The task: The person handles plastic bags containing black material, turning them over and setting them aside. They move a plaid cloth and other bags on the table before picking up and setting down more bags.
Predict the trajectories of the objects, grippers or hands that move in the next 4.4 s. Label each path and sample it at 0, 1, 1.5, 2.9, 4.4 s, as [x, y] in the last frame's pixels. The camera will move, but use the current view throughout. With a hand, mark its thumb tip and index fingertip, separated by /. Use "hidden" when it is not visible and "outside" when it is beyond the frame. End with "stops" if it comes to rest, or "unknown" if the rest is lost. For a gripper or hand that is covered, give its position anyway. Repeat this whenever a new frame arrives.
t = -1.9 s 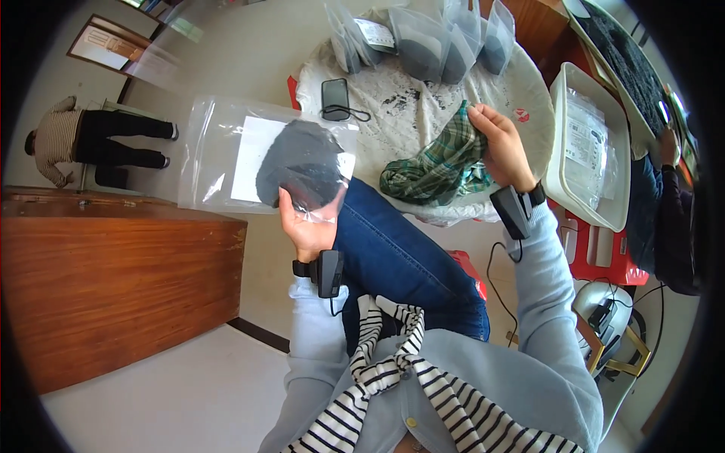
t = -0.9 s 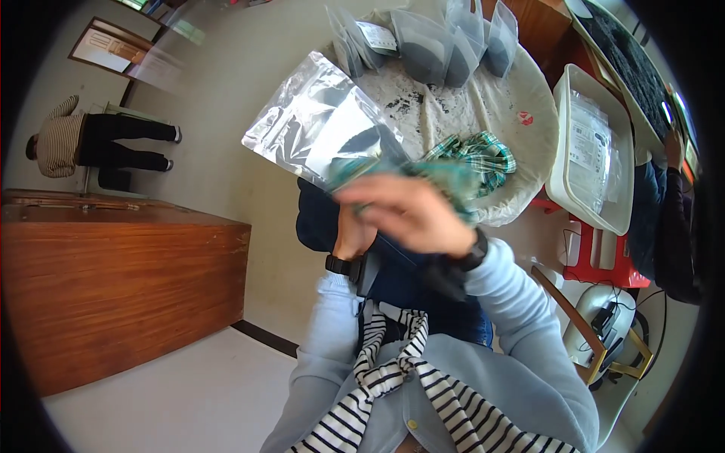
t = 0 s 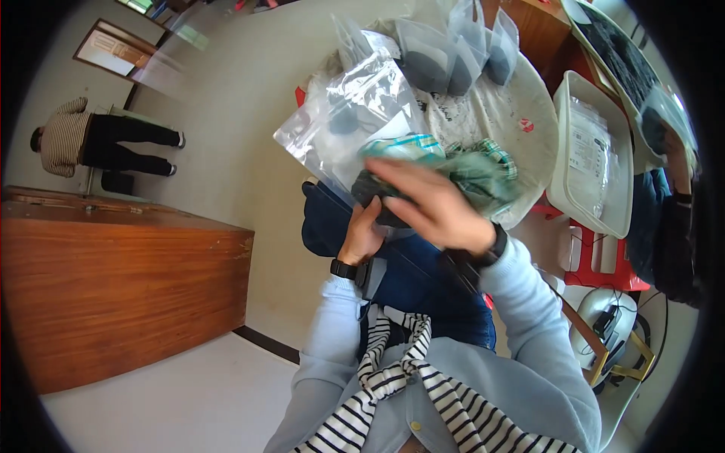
clear labeled bag of black material: [357, 136] [384, 130] [418, 143] [375, 155] [400, 63]
green plaid cloth: [459, 170] [475, 178] [502, 167] stops
clear labeled bag of black material: [660, 122] [660, 122] [660, 122] [660, 122] [538, 111]
left hand: [375, 196]/[387, 177] [403, 193]/[381, 168] [376, 194]/[367, 166] [388, 213]/[389, 200] [390, 205]/[367, 176]
right hand: [411, 198]/[396, 162] [392, 179]/[405, 133] [472, 128]/[430, 125] [459, 179]/[459, 169] [539, 128]/[542, 135]

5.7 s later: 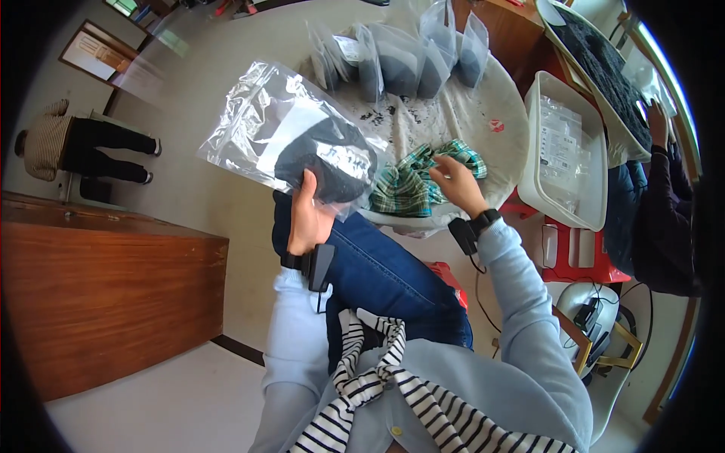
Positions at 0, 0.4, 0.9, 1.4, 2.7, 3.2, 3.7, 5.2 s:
green plaid cloth: [421, 181] [423, 178] [424, 174] [426, 174] [435, 173] [435, 176] [446, 173] [420, 178]
clear labeled bag of black material: [300, 142] [296, 141] [281, 150] [280, 149] [301, 152] [314, 149] [338, 170] [290, 167]
left hand: [305, 170]/[327, 157] [300, 170]/[320, 155] [293, 174]/[311, 155] [290, 179]/[305, 159] [296, 187]/[305, 165] [306, 196]/[313, 167] [325, 208]/[327, 176] [283, 200]/[291, 174]
right hand: [429, 170]/[435, 160] [408, 206]/[415, 191] [361, 195]/[360, 187] [382, 184]/[376, 176] [397, 160]/[391, 157] [394, 161]/[375, 165] [411, 156]/[392, 160] [399, 180]/[391, 177]

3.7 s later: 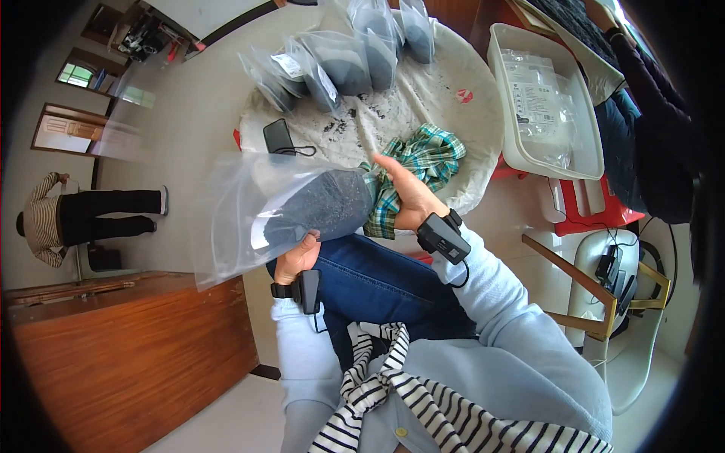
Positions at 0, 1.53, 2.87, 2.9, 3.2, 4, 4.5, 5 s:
green plaid cloth: [417, 168] [389, 182] [402, 177] [403, 178] [415, 175] stops
clear labeled bag of black material: [292, 212] [250, 225] [275, 230] [275, 230] [292, 216] [293, 213] [296, 198] [293, 196]
left hand: [305, 239]/[300, 206] [261, 244]/[265, 214] [334, 258]/[329, 244] [333, 256]/[328, 246] [322, 268]/[317, 257] [217, 272]/[235, 241] [254, 251]/[257, 244] [251, 254]/[261, 245]
right hand: [375, 162]/[357, 172] [368, 192]/[360, 190] [363, 189]/[344, 194] [364, 190]/[344, 195] [386, 177]/[366, 176] unknown

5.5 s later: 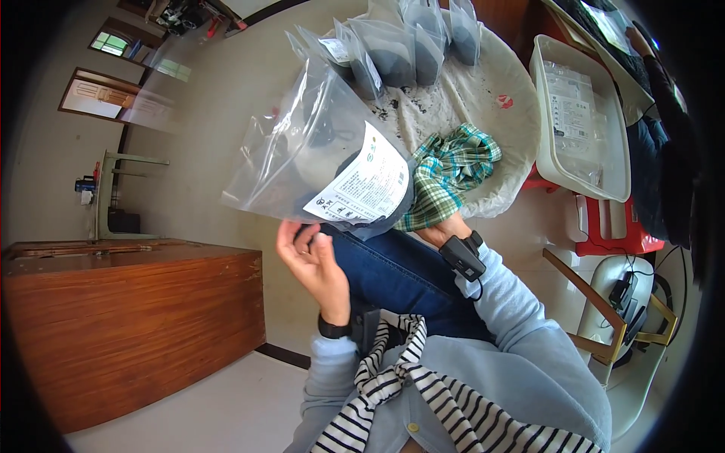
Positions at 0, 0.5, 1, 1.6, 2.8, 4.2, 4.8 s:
green plaid cloth: [449, 173] [446, 173] [425, 171] [446, 163] [448, 162] [438, 168] [437, 167]
clear labeled bag of black material: [316, 191] [297, 213] [260, 223] [314, 187] [313, 189] [295, 190] [299, 187]
left hand: [319, 235]/[291, 222] [379, 253]/[315, 219] [297, 253]/[294, 215] [348, 235]/[344, 207] [346, 234]/[340, 207] [320, 199]/[326, 182] [329, 200]/[329, 182]

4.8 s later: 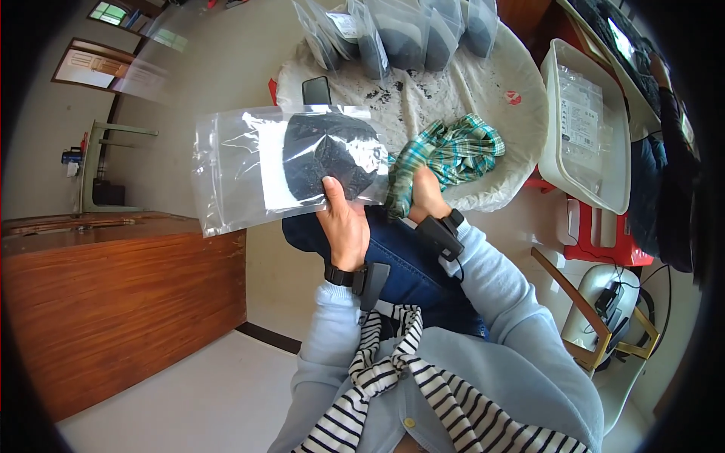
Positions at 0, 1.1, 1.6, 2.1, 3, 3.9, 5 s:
green plaid cloth: [447, 156] [456, 141] [460, 154] [463, 153] [417, 165] stops
clear labeled bag of black material: [294, 164] [332, 149] [360, 159] [369, 168] [390, 194] [357, 263] [364, 265]
left hand: [326, 180]/[327, 161] [347, 192]/[353, 171] [334, 187]/[360, 179] [338, 194]/[367, 183] [348, 219]/[380, 200] [294, 232]/[320, 214] [315, 230]/[331, 216]
right hand: [395, 163]/[387, 158] [406, 144]/[396, 136] [414, 189]/[408, 174] [411, 182]/[407, 167] [467, 133]/[447, 124] [430, 174]/[398, 197] [428, 186]/[407, 198]

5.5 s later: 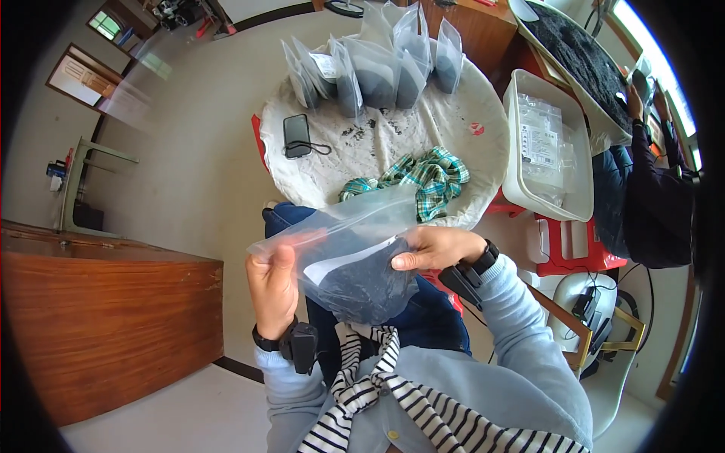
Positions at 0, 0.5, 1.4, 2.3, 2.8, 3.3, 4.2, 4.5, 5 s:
clear labeled bag of black material: [347, 84] [347, 84] [347, 84] [347, 84] [348, 76] [323, 65] stops
clear labeled bag of black material: [353, 258] [347, 252] [464, 82] [439, 64] stops
left hand: [280, 245]/[310, 236] [267, 243]/[297, 228] [326, 223]/[323, 212] [321, 220]/[323, 216] [317, 222]/[320, 218] [317, 224]/[320, 218] [312, 227]/[314, 223] stops
right hand: [395, 268]/[384, 259] [392, 262]/[395, 267] [482, 98]/[474, 108] [403, 140]/[410, 125] [343, 99]/[370, 95] [335, 129]/[345, 126] [323, 86]/[337, 66] [322, 116]/[343, 100] [297, 88]/[299, 72]

